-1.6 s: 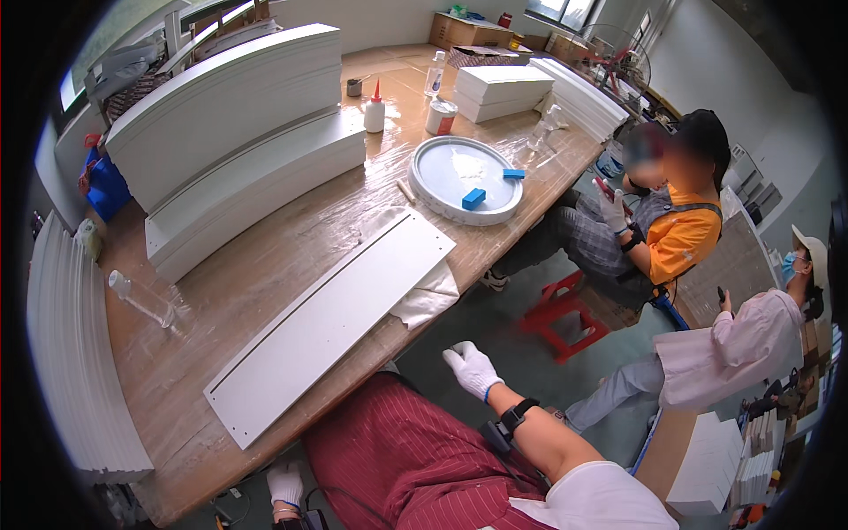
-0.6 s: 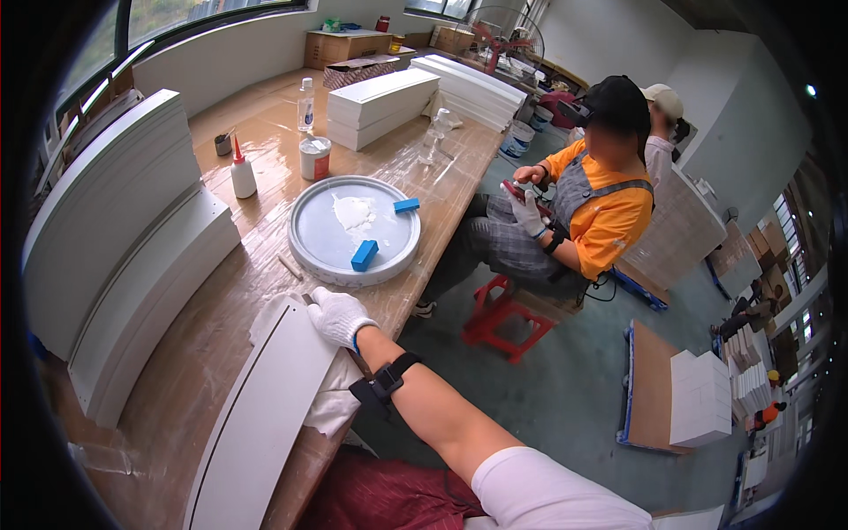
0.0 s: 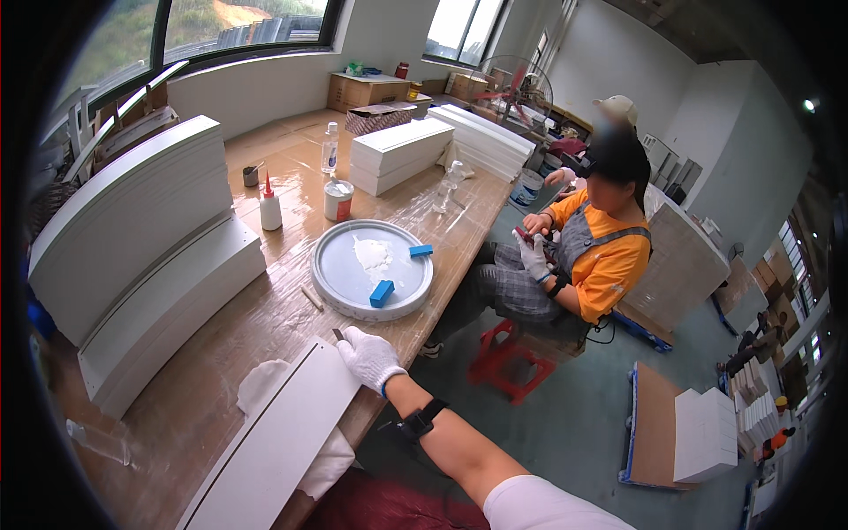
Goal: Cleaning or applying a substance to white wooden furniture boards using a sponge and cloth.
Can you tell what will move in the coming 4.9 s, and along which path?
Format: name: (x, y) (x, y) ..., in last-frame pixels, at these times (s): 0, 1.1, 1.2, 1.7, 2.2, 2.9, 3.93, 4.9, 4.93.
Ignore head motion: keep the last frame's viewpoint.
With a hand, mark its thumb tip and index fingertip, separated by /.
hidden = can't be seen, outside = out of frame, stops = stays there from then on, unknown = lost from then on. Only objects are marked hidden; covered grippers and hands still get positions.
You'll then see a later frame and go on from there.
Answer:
long white grooved board: (269, 447) (289, 461) (282, 465) (273, 424) (283, 446) (273, 478) (271, 466) (276, 455) (281, 443)
small metal scraper blade: (338, 334) (348, 338) (326, 345) (338, 386) (321, 375) (216, 466) (181, 523) hidden hidden
left hand: outside outside outside (214, 459)/(218, 436) outside/(189, 523) outside/(190, 522) outside/(192, 526) outside/(198, 509) outside/(200, 501)
right hand: (338, 343)/(342, 342) (343, 340)/(344, 334) (326, 358)/(326, 349) (345, 396)/(339, 388) (318, 391)/(315, 380) (226, 478)/(215, 465) (196, 529)/(182, 521) (193, 520)/(178, 507) (190, 512)/(177, 500)

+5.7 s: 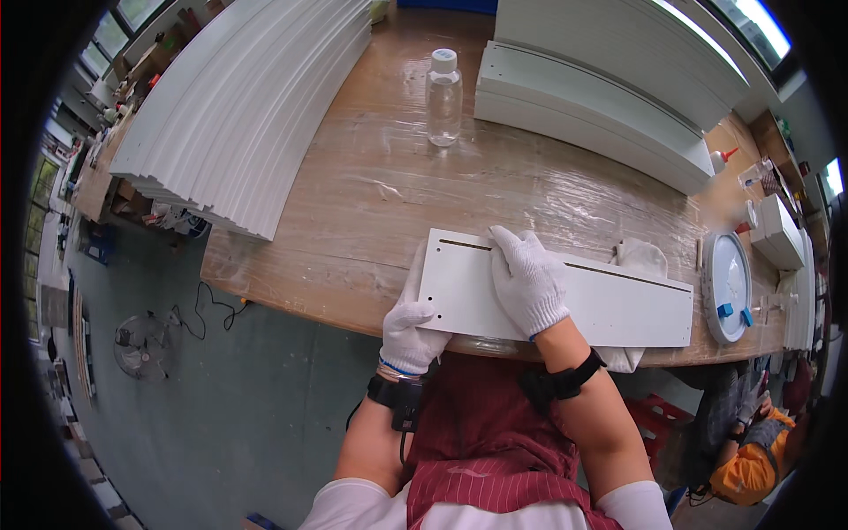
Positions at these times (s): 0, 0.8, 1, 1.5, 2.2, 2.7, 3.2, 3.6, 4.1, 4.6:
long white grooved board: (572, 299) (551, 287) (558, 289) (548, 292) (553, 289) (553, 289) (553, 290) (554, 290) (554, 292) (558, 297)
small metal scraper blade: (492, 240) (456, 225) (445, 221) (447, 226) (451, 233) (443, 243) (441, 246) (439, 247) hidden hidden
left hand: (425, 305)/(437, 241) (370, 283)/(439, 246) (370, 279)/(440, 248) (367, 279)/(438, 247) (436, 310)/(443, 246) unknown
right hand: (500, 254)/(498, 233) (458, 267)/(444, 228) (453, 269)/(440, 236) (438, 286)/(428, 264) (462, 254)/(454, 232) (461, 263)/(451, 240) (452, 280)/(451, 241) (456, 273)/(447, 245) (456, 269)/(447, 238) (436, 340)/(429, 326)

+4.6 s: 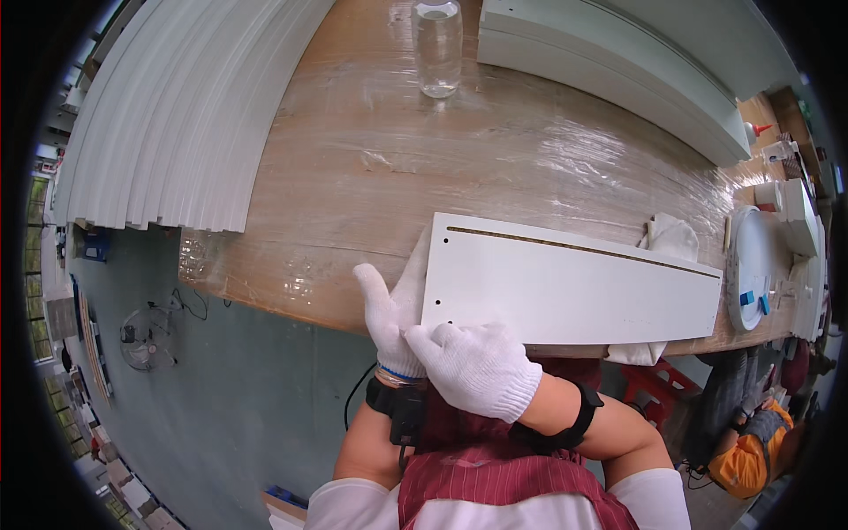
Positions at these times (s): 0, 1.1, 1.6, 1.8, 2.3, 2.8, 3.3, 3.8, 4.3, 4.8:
long white grooved board: (578, 289) (499, 238) (513, 238) (543, 250) (600, 266) (506, 223) (500, 220) (510, 232) (530, 233) (533, 241)
small metal scraper blade: hidden (698, 259) hidden hidden hidden hidden hidden hidden hidden (691, 282)
left hand: (347, 267)/(436, 229) (293, 238)/(311, 228) (359, 221)/(335, 182) (451, 234)/(426, 185) (603, 289)/(611, 232) (329, 212)/(318, 194) (328, 205)/(325, 194) (339, 214)/(341, 205) (336, 233)/(338, 221) (341, 238)/(344, 224)
right hand: (437, 345)/(427, 331) (694, 268)/(697, 260) (689, 264)/(694, 256) (688, 265)/(694, 256) (680, 256)/(684, 248) (679, 249)/(681, 243) (617, 258)/(623, 231) (623, 284)/(630, 264) (595, 291)/(603, 266) (682, 297)/(688, 286)

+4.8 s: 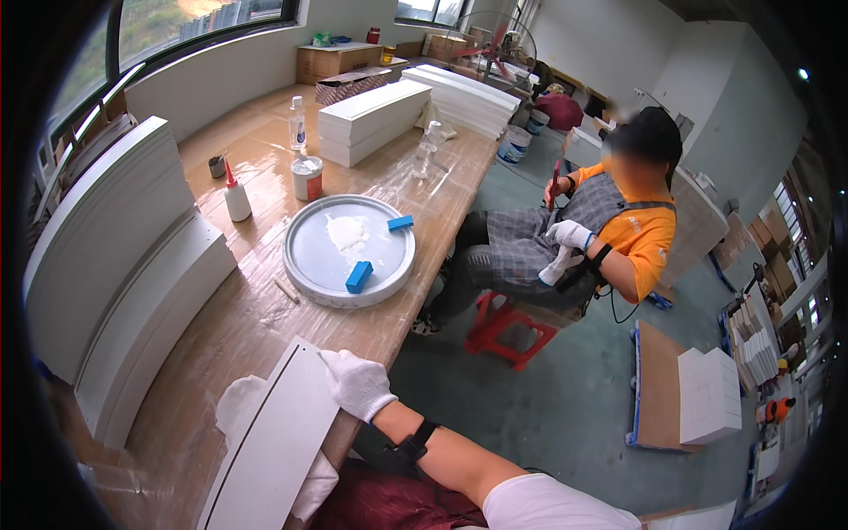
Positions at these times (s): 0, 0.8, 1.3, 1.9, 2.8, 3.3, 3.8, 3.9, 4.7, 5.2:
long white grooved board: (272, 453) (266, 458) (278, 471) (285, 467) (272, 456) (255, 424) (242, 418) (252, 432) (268, 449) (270, 462)
small metal scraper blade: (319, 352) hidden hidden hidden (290, 510) (267, 500) (272, 482) (282, 488) (260, 484) (264, 420)
left hand: outside outside outside outside outside outside outside outside outside/(215, 529) outside
right hand: (329, 371)/(324, 357) (334, 372)/(328, 359) (266, 447)/(252, 436) (281, 482)/(262, 466) (303, 512)/(306, 517) (280, 501)/(283, 506) (285, 482)/(283, 485) (293, 487)/(294, 490) (280, 485)/(264, 475) (275, 478)/(267, 470)

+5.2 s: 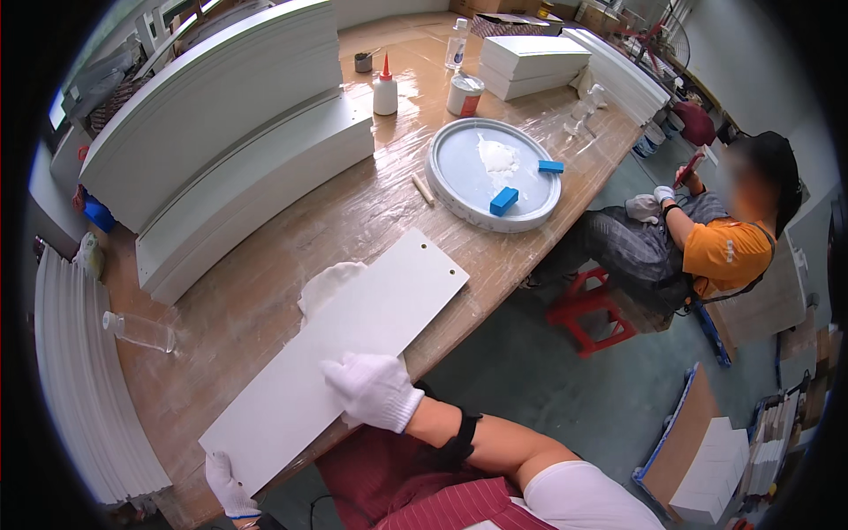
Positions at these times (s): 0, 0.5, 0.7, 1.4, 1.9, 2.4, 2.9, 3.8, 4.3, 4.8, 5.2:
long white grooved board: (334, 355) (337, 366) (338, 366) (344, 365) (347, 364) (344, 364) (344, 364) (341, 367) (336, 373) (291, 398) (285, 403)
small metal scraper blade: (358, 310) (398, 245) (444, 229) (483, 252) (497, 265) (488, 252) (510, 264) (350, 294) hidden hidden hidden
right hand: (345, 373)/(341, 362) (409, 258)/(408, 248) (444, 244)/(443, 235) (479, 258)/(482, 253) (491, 268)/(495, 265) (477, 255)/(481, 251) (497, 268)/(502, 264) (375, 304)/(367, 285) (269, 435)/(248, 419) (252, 418)/(238, 405) (242, 453)/(227, 441)

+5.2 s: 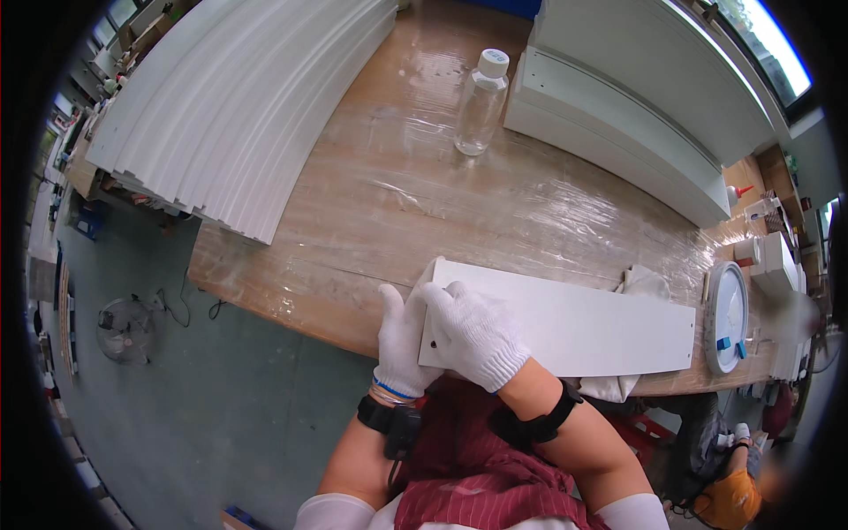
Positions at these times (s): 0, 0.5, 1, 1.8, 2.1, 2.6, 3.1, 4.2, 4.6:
long white grooved board: (567, 326) (576, 320) (574, 307) (562, 286) (562, 293) (577, 310) (589, 307) (569, 301) hidden
small metal scraper blade: hidden (800, 392) (759, 397) (679, 362) (634, 308) hidden hidden (651, 290) (648, 291)
left hand: (382, 283)/(446, 263) (379, 268)/(437, 251) (377, 257)/(433, 247) (371, 258)/(408, 241) (378, 273)/(397, 257) (423, 301)/(427, 281) (440, 315)/(428, 278) (366, 277)/(415, 265) unknown
right hand: (447, 315)/(443, 288) (761, 416)/(792, 382) (747, 413)/(758, 392) (678, 373)/(681, 356) (630, 316)/(630, 304) (483, 307)/(482, 279) (507, 302)/(505, 276) (650, 303)/(648, 291) (642, 307)/(649, 291)

